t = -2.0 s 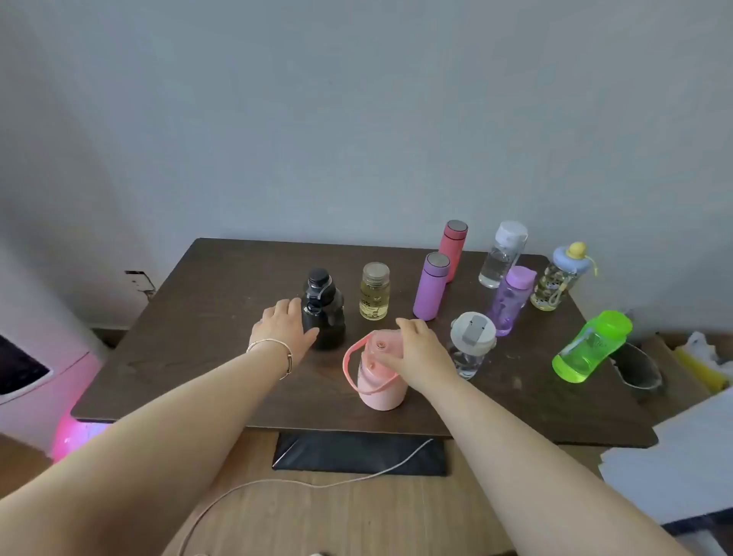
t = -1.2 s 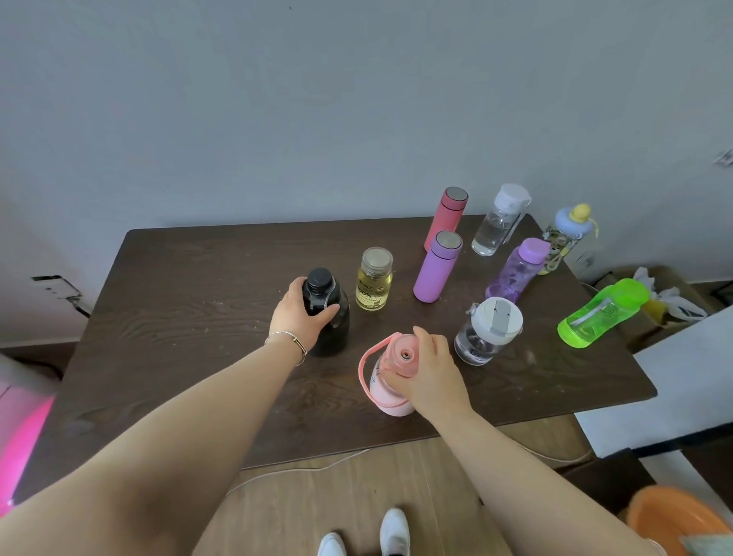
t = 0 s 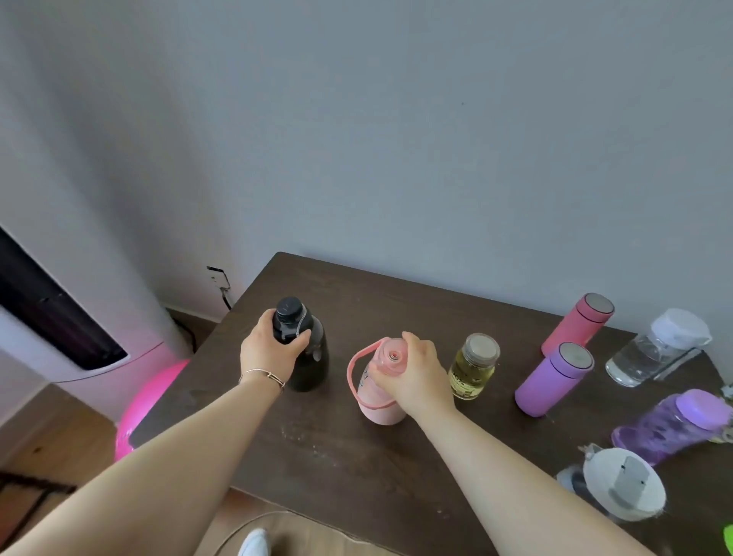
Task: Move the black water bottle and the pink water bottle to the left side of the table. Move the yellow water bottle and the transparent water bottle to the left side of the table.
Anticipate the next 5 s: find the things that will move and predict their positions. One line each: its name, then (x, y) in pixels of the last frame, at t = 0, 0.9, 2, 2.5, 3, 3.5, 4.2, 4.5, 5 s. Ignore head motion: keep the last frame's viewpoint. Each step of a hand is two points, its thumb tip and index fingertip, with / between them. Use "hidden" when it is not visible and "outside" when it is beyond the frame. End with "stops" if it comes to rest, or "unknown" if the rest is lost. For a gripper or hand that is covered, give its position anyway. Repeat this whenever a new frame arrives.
black water bottle: (302, 345) (280, 256) (300, 252) stops
pink jug with handle: (384, 383) (335, 270) (339, 264) stops
wide clear bottle with white and grey lid: (610, 486) (610, 486) (610, 486) (610, 486) (610, 486) (610, 486) (610, 486) (610, 486) (592, 480)
left hand: (306, 330)/(288, 323) (278, 240)/(269, 231) (297, 235)/(288, 224) (295, 235)/(282, 206) (300, 268)/(304, 228) (353, 310)/(357, 264) (485, 403)/(482, 347) (489, 380)/(487, 332) (489, 366)/(472, 335)
right hand: (371, 365)/(402, 330) (321, 248)/(352, 241) (324, 244)/(352, 231) (321, 241)/(349, 219) (338, 276)/(363, 249) (401, 335)/(434, 302) (577, 475)/(639, 458) (584, 467)/(655, 464) (577, 456)/(661, 484)

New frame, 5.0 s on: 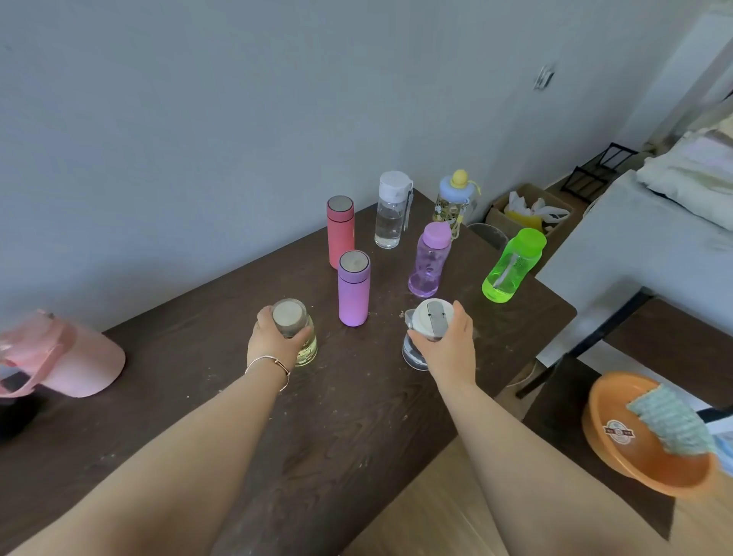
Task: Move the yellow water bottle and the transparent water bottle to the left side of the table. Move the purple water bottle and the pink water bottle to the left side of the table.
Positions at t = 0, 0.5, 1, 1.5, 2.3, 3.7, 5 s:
glass bottle of yellow liquid: (295, 331) (299, 334) (292, 341) (175, 422) outside outside outside
wide clear bottle with white and grey lid: (426, 334) (427, 334) (404, 335) (312, 368) (61, 428) (67, 426) (76, 423)
left hand: (311, 325)/(277, 310) (316, 331)/(285, 313) (310, 335)/(268, 320) (192, 417)/(136, 409) outside outside (303, 389)/(265, 342)
right hand: (410, 332)/(455, 304) (410, 330)/(451, 303) (383, 332)/(421, 297) (286, 377)/(317, 328) (10, 453)/(56, 383) (23, 455)/(54, 382) (379, 361)/(383, 305)

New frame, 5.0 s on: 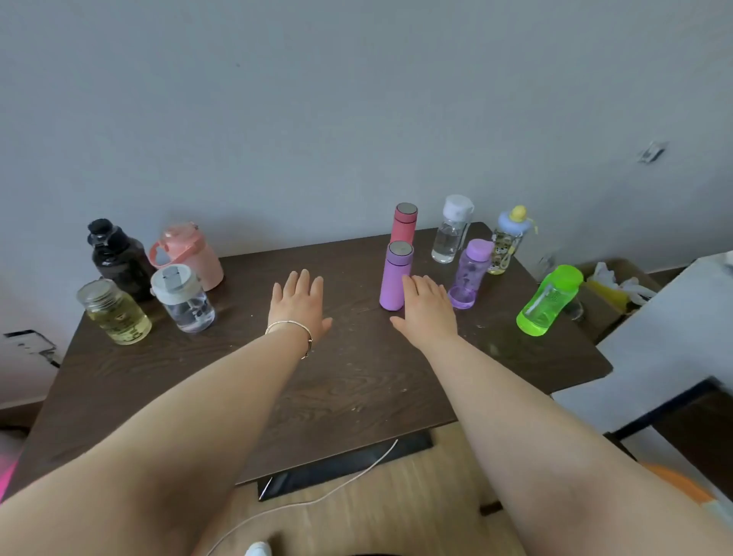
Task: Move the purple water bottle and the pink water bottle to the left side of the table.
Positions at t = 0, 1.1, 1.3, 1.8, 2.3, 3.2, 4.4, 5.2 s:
purple thermos: (396, 276) (396, 276) (397, 275) (398, 274) (379, 273) (213, 322) (94, 361) (96, 349)
translucent purple bottle: (471, 274) (471, 274) (471, 274) (466, 276) (439, 270) (295, 296) (180, 340) (180, 332)
left hand: (329, 316)/(315, 273) (411, 267)/(390, 236) (410, 267)/(389, 245) (413, 266)/(394, 247) (395, 263)/(373, 247) (219, 312)/(190, 297) (81, 351)/(51, 334) (80, 338)/(51, 323)
right hand: (391, 317)/(408, 276) (462, 272)/(501, 247) (460, 264)/(497, 249) (459, 265)/(486, 248) (434, 262)/(456, 240) (274, 298)/(298, 267) (144, 345)/(176, 309) (149, 335)/(181, 302)

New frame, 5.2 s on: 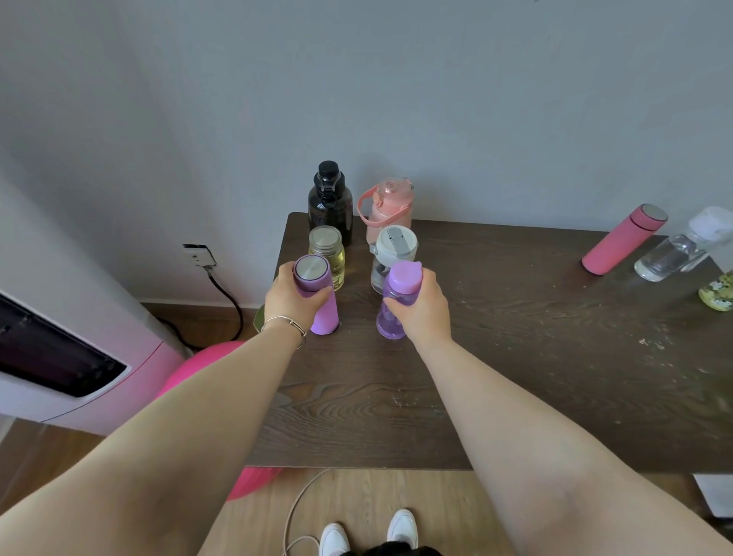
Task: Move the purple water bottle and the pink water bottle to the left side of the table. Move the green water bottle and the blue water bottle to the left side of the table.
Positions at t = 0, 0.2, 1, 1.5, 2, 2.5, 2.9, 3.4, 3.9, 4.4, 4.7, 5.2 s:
patterned bottle with blue and yellow lid: (719, 292) (719, 292) (719, 292) (719, 292) (719, 292) (719, 292) (719, 292) (719, 292) (719, 292) (725, 277) (724, 280) (716, 303)
left hand: (330, 288)/(301, 265) (335, 289)/(307, 265) (334, 295)/(310, 249) (412, 299)/(408, 246) (585, 334)/(583, 281) outside outside outside outside outside outside outside
right hand: (385, 299)/(414, 271) (385, 299)/(415, 269) (394, 313)/(418, 276) (467, 313)/(485, 274) (650, 349)/(683, 310) outside outside outside outside outside outside outside

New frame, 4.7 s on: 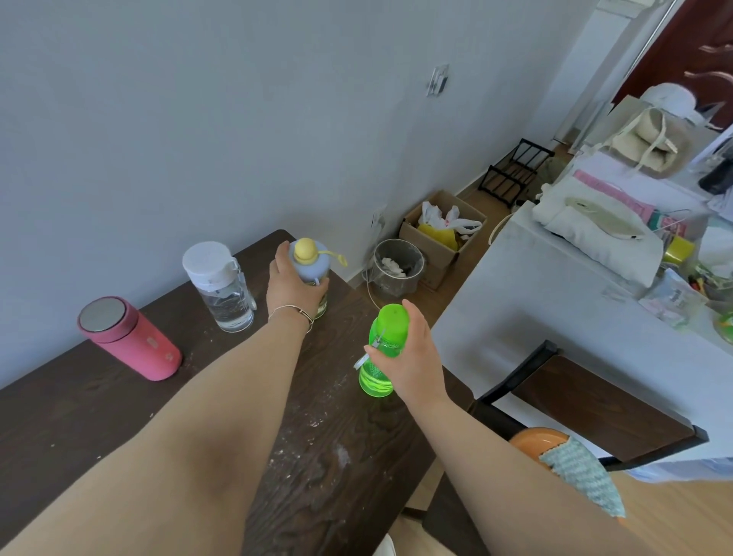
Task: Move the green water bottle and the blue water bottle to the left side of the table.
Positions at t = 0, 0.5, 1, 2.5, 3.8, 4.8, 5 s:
patterned bottle with blue and yellow lid: (310, 275) (308, 315) (268, 380) hidden hidden hidden hidden
green water bottle: (385, 350) (383, 357) (366, 385) outside outside outside outside
left hand: (327, 279)/(287, 243) (320, 323)/(278, 281) (282, 402)/(236, 345) unknown
right hand: (365, 347)/(403, 301) (363, 360)/(400, 312) (344, 390)/(393, 337) unknown

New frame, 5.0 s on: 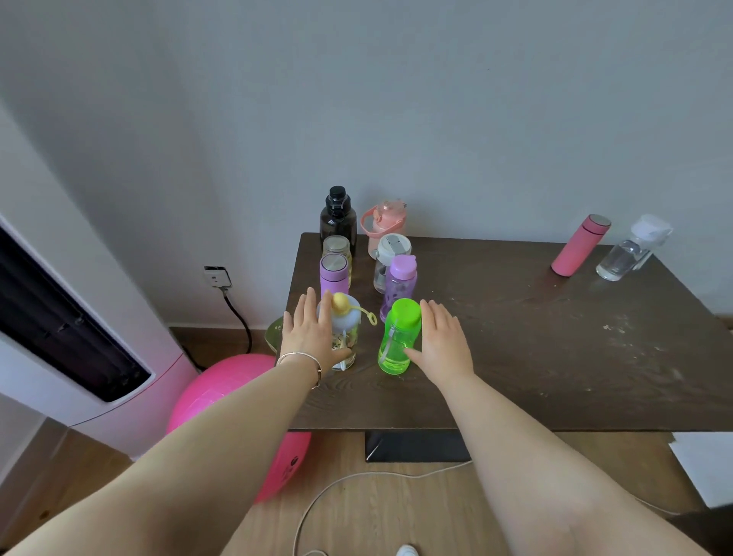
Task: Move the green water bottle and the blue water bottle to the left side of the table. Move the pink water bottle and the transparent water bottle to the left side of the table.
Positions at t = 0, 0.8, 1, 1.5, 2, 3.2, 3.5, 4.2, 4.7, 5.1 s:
pink thermos: (581, 245) (581, 245) (581, 245) (581, 245) (581, 245) (580, 243) (582, 248) (574, 274) (556, 323) (513, 363)
tall clear bottle with white cap: (633, 248) (633, 248) (633, 248) (633, 248) (633, 248) (634, 246) (637, 248) (664, 279) (660, 329) (610, 353)
left hand: (349, 346)/(324, 288) (473, 334)/(470, 278) (542, 335)/(539, 281) (611, 332)/(604, 283) (611, 279)/(597, 240) (596, 249)/(576, 242) (597, 254)/(578, 247) (590, 284)/(569, 270) (577, 337)/(549, 320) (539, 381)/(506, 364)
right hand: (404, 350)/(426, 303) (546, 344)/(563, 307) (620, 348)/(639, 310) (696, 342)/(718, 312) (675, 292)/(700, 272) (623, 251)/(644, 241) (626, 253)/(646, 242) (648, 284)/(680, 273) (650, 340)/(673, 320) (601, 370)/(618, 340)

